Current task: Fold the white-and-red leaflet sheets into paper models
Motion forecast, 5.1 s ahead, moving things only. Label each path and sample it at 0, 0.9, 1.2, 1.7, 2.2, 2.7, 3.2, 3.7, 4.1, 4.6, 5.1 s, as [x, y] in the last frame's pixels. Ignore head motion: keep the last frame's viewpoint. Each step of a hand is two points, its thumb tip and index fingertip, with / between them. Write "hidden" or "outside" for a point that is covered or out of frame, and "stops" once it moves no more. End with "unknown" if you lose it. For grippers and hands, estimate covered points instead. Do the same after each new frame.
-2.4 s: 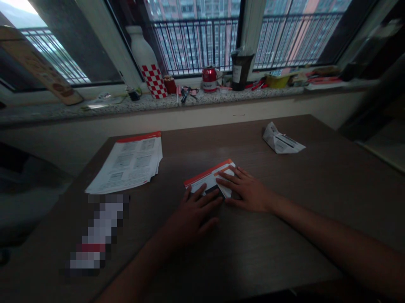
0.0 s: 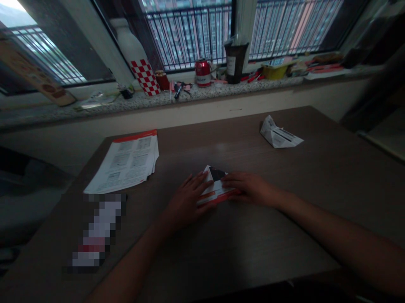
white-and-red leaflet folded into a flat triangle: [215, 187] [216, 189] [217, 189] [216, 189] [222, 188] [224, 187] [224, 188] [223, 189] [224, 190] [225, 191] [221, 186]
left hand: [214, 205]/[214, 183] [208, 190]/[212, 186] [209, 188]/[211, 184] [211, 193]/[217, 185] [220, 206]/[222, 188] [224, 211]/[223, 189] [218, 198]/[223, 186] [221, 204]/[222, 185] [221, 203]/[223, 185] [221, 204]/[222, 185] [218, 198]/[218, 181]
right hand: [231, 200]/[220, 188] [227, 185]/[224, 182] [226, 185]/[222, 182] [226, 187]/[221, 181] [229, 186]/[219, 176] [230, 193]/[220, 187] [231, 194]/[219, 188] [228, 180]/[224, 179] [225, 178]/[224, 178] [220, 162]/[221, 164] [221, 163]/[221, 164]

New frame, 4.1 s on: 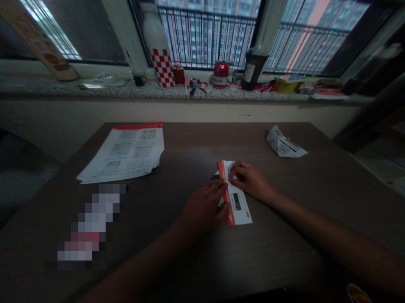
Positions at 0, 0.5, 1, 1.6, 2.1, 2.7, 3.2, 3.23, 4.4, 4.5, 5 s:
white-and-red leaflet folded into a flat triangle: [230, 191] [231, 192] [227, 187] [226, 187] [226, 188] [225, 188] [226, 189] [226, 189] [225, 193] [223, 194] [223, 199]
left hand: [227, 204]/[230, 186] [227, 204]/[229, 186] [224, 199]/[225, 182] [224, 199]/[224, 180] [224, 199]/[223, 179] [223, 199]/[224, 180] [227, 204]/[225, 180] [227, 204]/[225, 181] [222, 197]/[222, 184] [222, 199]/[223, 185] [222, 202]/[227, 183]
right hand: [231, 179]/[231, 179] [227, 163]/[227, 165] [227, 164]/[227, 165] [226, 174]/[226, 173] [229, 190]/[230, 189] [235, 214]/[236, 212] [240, 220]/[231, 213] [241, 221]/[230, 213] [233, 200]/[225, 191] [233, 197]/[225, 188] [233, 192]/[223, 175]

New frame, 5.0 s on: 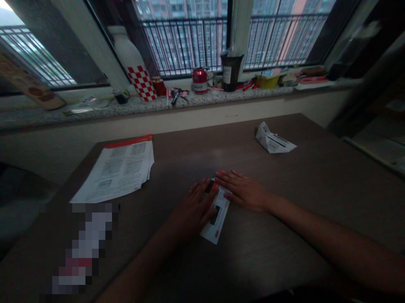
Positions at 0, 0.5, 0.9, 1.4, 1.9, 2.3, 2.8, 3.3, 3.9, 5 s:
white-and-red leaflet folded into a flat triangle: [216, 206] [215, 202] [215, 191] [214, 188] [214, 183] [218, 189] [217, 195] [218, 197] [217, 201] [216, 193]
left hand: [215, 210]/[219, 189] [211, 206]/[218, 189] [211, 212]/[213, 194] [207, 204]/[215, 195] [192, 195]/[199, 191] [191, 185]/[191, 184] [194, 190]/[197, 182] [199, 193]/[203, 179] [207, 201]/[210, 189] [207, 203]/[214, 189]
right hand: [225, 197]/[214, 181] [226, 194]/[218, 178] [229, 200]/[220, 181] [232, 192]/[225, 188] [239, 180]/[234, 177] [239, 174]/[236, 175] [233, 182]/[231, 181] [231, 190]/[228, 181] [232, 204]/[223, 192] [229, 218]/[220, 202]

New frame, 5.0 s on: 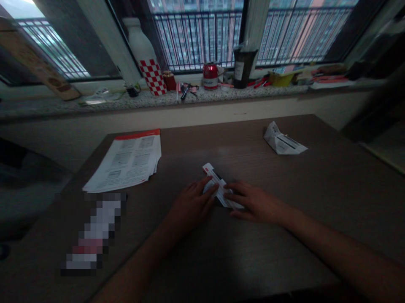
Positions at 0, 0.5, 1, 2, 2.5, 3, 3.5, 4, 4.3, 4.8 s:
white-and-red leaflet folded into a flat triangle: [220, 190] [225, 200] stops
left hand: [211, 199]/[219, 186] [222, 212]/[229, 192] [226, 210]/[230, 192] [226, 209]/[225, 187] stops
right hand: [232, 215]/[223, 199] [233, 192]/[222, 183] [229, 193]/[221, 180] [225, 185]/[217, 173] [225, 184]/[217, 172] [243, 230]/[229, 218] [244, 239]/[227, 225] [241, 203]/[229, 193] [226, 184]/[219, 170] [226, 185]/[218, 170]

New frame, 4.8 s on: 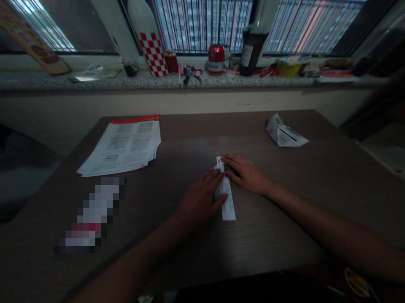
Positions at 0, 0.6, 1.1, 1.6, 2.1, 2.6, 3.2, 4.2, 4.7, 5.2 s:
left hand: [226, 196]/[225, 174] [226, 195]/[226, 174] [226, 195]/[224, 174] [226, 195]/[224, 173] [225, 195]/[224, 174] [223, 192]/[220, 171] [221, 189]/[218, 170] stops
right hand: [227, 174]/[219, 159] [226, 173]/[219, 159] [229, 174]/[228, 170] [230, 177]/[231, 177] [227, 160]/[228, 161] [226, 154]/[228, 155] [222, 160]/[223, 160] [221, 160]/[223, 160] [221, 160]/[223, 160] [222, 167]/[224, 165]

